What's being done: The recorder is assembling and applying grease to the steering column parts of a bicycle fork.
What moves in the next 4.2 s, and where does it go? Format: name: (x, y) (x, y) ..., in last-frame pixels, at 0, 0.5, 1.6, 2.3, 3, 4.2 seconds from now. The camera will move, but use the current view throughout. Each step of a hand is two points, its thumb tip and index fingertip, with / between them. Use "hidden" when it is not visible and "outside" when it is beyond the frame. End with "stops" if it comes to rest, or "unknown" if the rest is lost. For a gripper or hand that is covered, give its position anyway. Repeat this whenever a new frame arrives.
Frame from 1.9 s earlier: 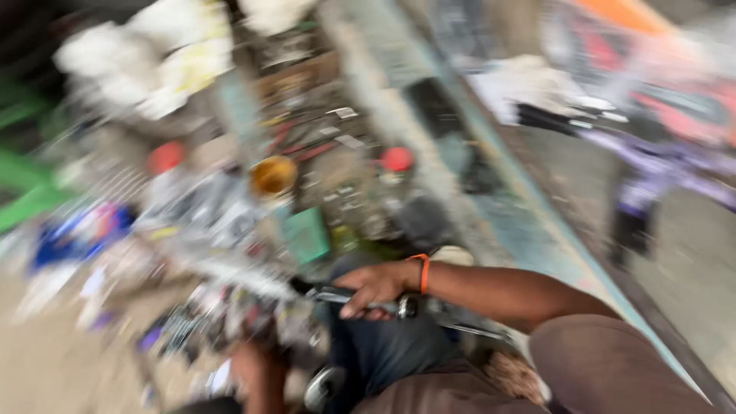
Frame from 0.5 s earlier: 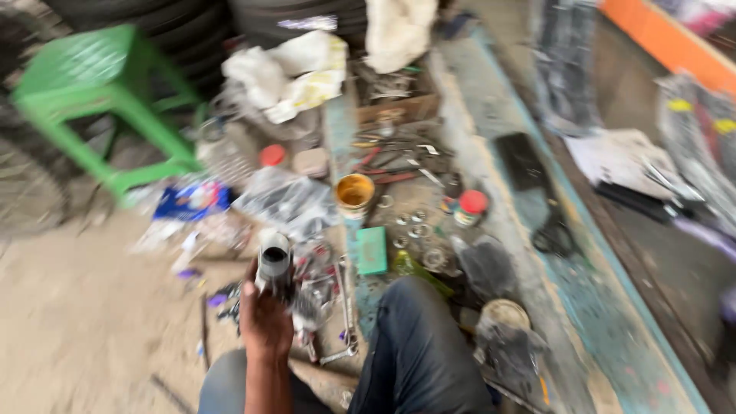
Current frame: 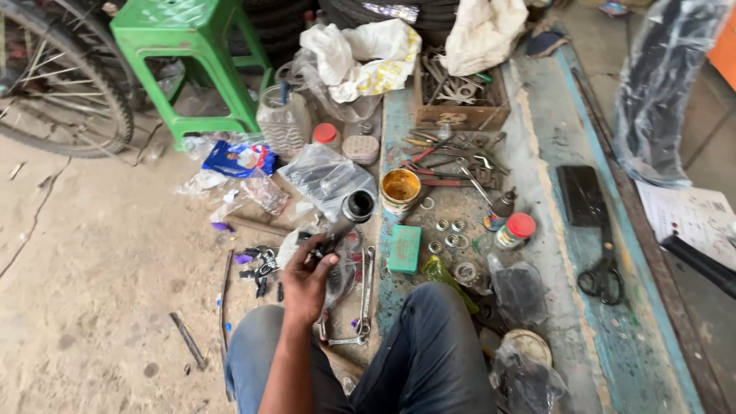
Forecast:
black bicycle fork with bubble-wrapped legs: (322, 245) (344, 241) (351, 248) (336, 260) (338, 253) (370, 253)
black threaded headset ring: (360, 205) (396, 195) (408, 227) (365, 258) (367, 231) (401, 217)
silver caged ball bearing rings: (357, 207) (393, 198) (408, 229) (366, 259) (373, 231) (402, 220)
left hand: (336, 257)/(327, 236) (357, 251)/(344, 231) (358, 257)/(349, 236) (342, 256)/(328, 231) (346, 258)/(332, 235) (374, 261)/(365, 249)

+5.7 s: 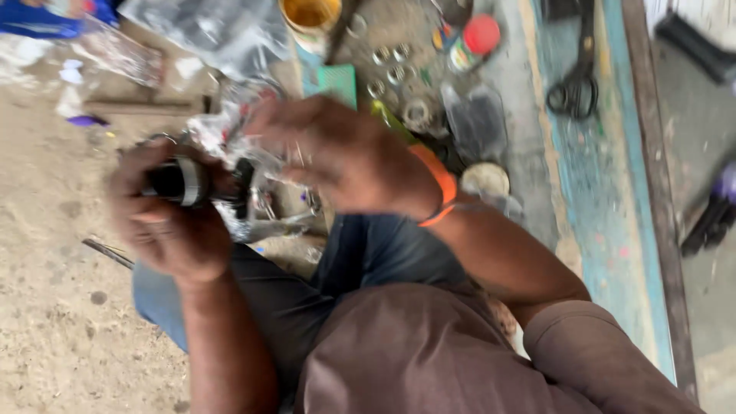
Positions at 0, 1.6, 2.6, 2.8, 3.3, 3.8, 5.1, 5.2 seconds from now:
black bicycle fork with bubble-wrapped legs: (219, 184) (146, 158) (181, 146) (184, 144) (186, 145) (187, 144) (200, 136) (191, 155)
long steel ring spanner: hidden (543, 194) outside outside outside outside (256, 48) (263, 102)
black threaded headset ring: (193, 182) hidden (173, 122) (181, 123) (183, 127) (184, 125) (199, 121) (192, 127)
silver caged ball bearing rings: (186, 182) hidden (179, 128) (186, 130) (188, 134) (190, 132) (203, 125) hidden
left hand: (151, 209)/(165, 147) (61, 106)/(115, 107) (192, 103)/(168, 109) (197, 103)/(174, 110) (203, 108)/(174, 111) (205, 108)/(171, 108) (229, 125)/(179, 107) (231, 134)/(177, 117)
right hand: (294, 173)/(270, 131) (536, 216)/(536, 215) outside outside (279, 0)/(324, 3) (302, 2)/outside (315, 64)/(303, 53) (322, 88)/(290, 75)

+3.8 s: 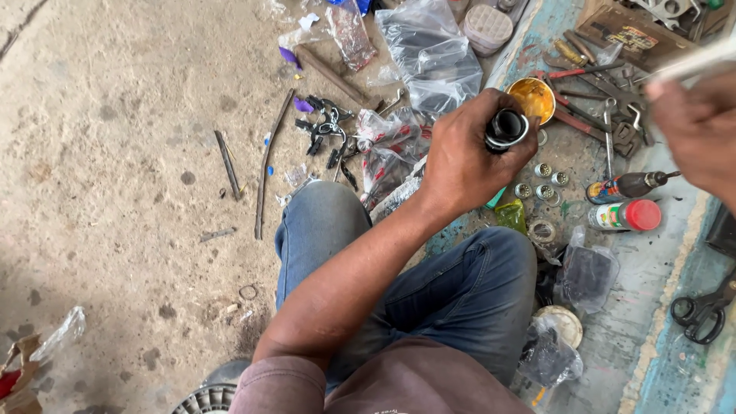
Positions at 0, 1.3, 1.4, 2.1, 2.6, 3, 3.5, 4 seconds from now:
black bicycle fork with bubble-wrapped legs: (492, 138) (489, 137) (456, 140) (407, 166) (490, 187) (526, 200) (542, 203) (556, 203)
long steel ring spanner: (699, 59) (597, 117) (556, 150) outside outside hidden hidden hidden
black threaded headset ring: (507, 127) (502, 127) (482, 125) (391, 115) (491, 168) (559, 197) (575, 195) (579, 197)
silver caged ball bearing rings: (505, 133) (500, 132) hidden hidden hidden (541, 195) (570, 198) (574, 199)
left hand: (538, 128)/(514, 110) (519, 146)/(499, 109) (496, 149)/(477, 110) (427, 123)/(405, 111) (521, 182)/(510, 149) (557, 221)/(558, 169) (573, 229)/(585, 173) (567, 204)/(586, 181)
right hand: (632, 107)/(649, 116) (599, 151)/(600, 139) (584, 170)/(572, 144) outside (597, 284)/(630, 248) (568, 225)/(581, 179) (590, 220)/(588, 184) (588, 221)/(591, 189)

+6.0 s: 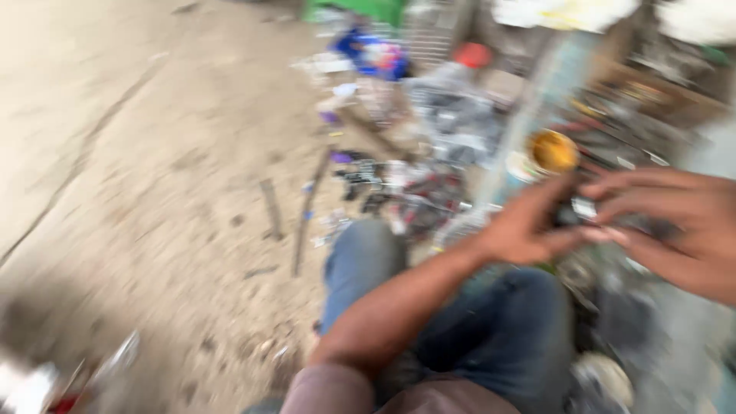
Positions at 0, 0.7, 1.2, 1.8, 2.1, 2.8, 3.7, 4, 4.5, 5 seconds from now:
black bicycle fork with bubble-wrapped legs: (563, 215) (472, 223) (544, 203) (548, 212) (548, 211) (547, 210) (558, 209) (558, 211) (549, 196) (525, 187)
black threaded headset ring: hidden hidden (576, 187) (599, 194) (609, 186) (666, 179) (654, 194) (655, 194) outside outside
silver caged ball bearing rings: (583, 208) (572, 202) (563, 197) (571, 205) (573, 203) (568, 204) (592, 198) (603, 199) (726, 257) outside
black headset bearing race: hidden hidden hidden (561, 207) (562, 206) (560, 206) (579, 204) (586, 205) (558, 196) (528, 167)
left hand: (597, 241)/(590, 192) (588, 223)/(578, 200) (574, 223)/(573, 176) (582, 235)/(578, 186) (578, 236)/(570, 189) (580, 237)/(571, 177) (572, 229)/(567, 192) (570, 229)/(568, 196) (564, 218)/(565, 185) (545, 192)/(533, 165)

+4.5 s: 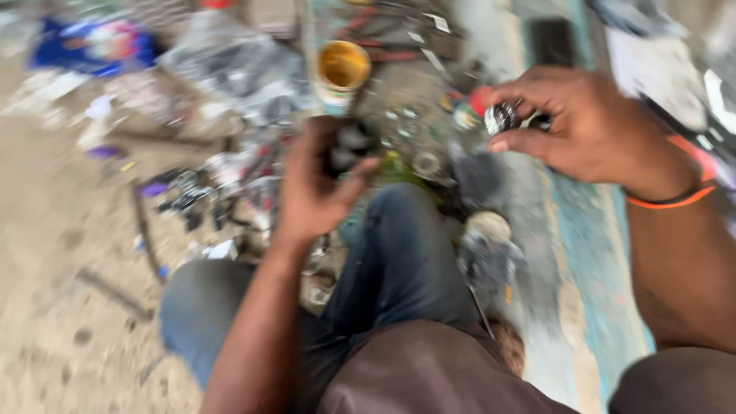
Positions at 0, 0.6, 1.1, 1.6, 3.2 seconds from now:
black bicycle fork with bubble-wrapped legs: (345, 149) (316, 157) (308, 160) (315, 156) (377, 158)
black threaded headset ring: (538, 120) (607, 205) (633, 237) (649, 244) (630, 281)
silver caged ball bearing rings: (500, 118) (601, 231) (601, 231) (601, 234) hidden
black headset bearing race: (352, 144) (304, 136) (293, 138) (296, 135) (395, 137)
left hand: (371, 160)/(350, 130) (338, 149)/(309, 129) (327, 150)/(293, 135) (313, 165)/(289, 114) (400, 167)/(387, 150)
right hand: (497, 151)/(490, 107) (586, 237)/(605, 220) (592, 243)/(603, 238) (605, 242)/(615, 238) (576, 198)/(596, 169)

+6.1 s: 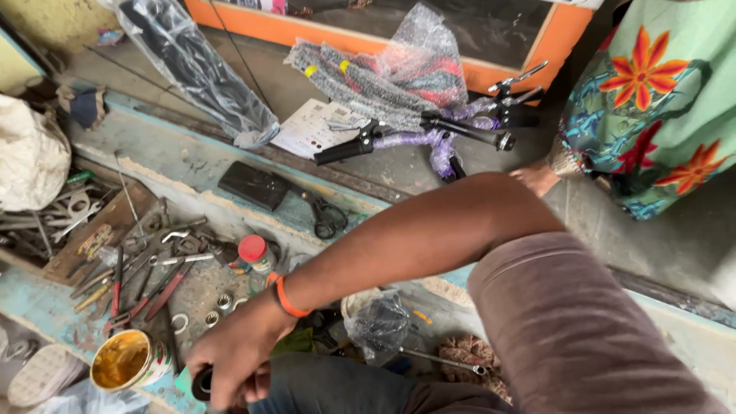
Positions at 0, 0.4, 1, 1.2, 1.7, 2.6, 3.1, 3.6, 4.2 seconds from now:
black bicycle fork with bubble-wrapped legs: (207, 385) outside (241, 413) (246, 410) (255, 401) outside outside (298, 402) outside
black headset bearing race: (207, 383) (225, 393) (241, 376) (246, 370) (261, 361) (394, 247) (415, 257) (437, 267) (434, 265)
right hand: (205, 402)/(218, 396) outside/(230, 407) (223, 396)/(233, 389) (233, 390)/(241, 387) (246, 378)/(249, 376) (389, 253)/(387, 246) (397, 241)/(393, 237) (418, 246)/(417, 241) (418, 244)/(424, 236)

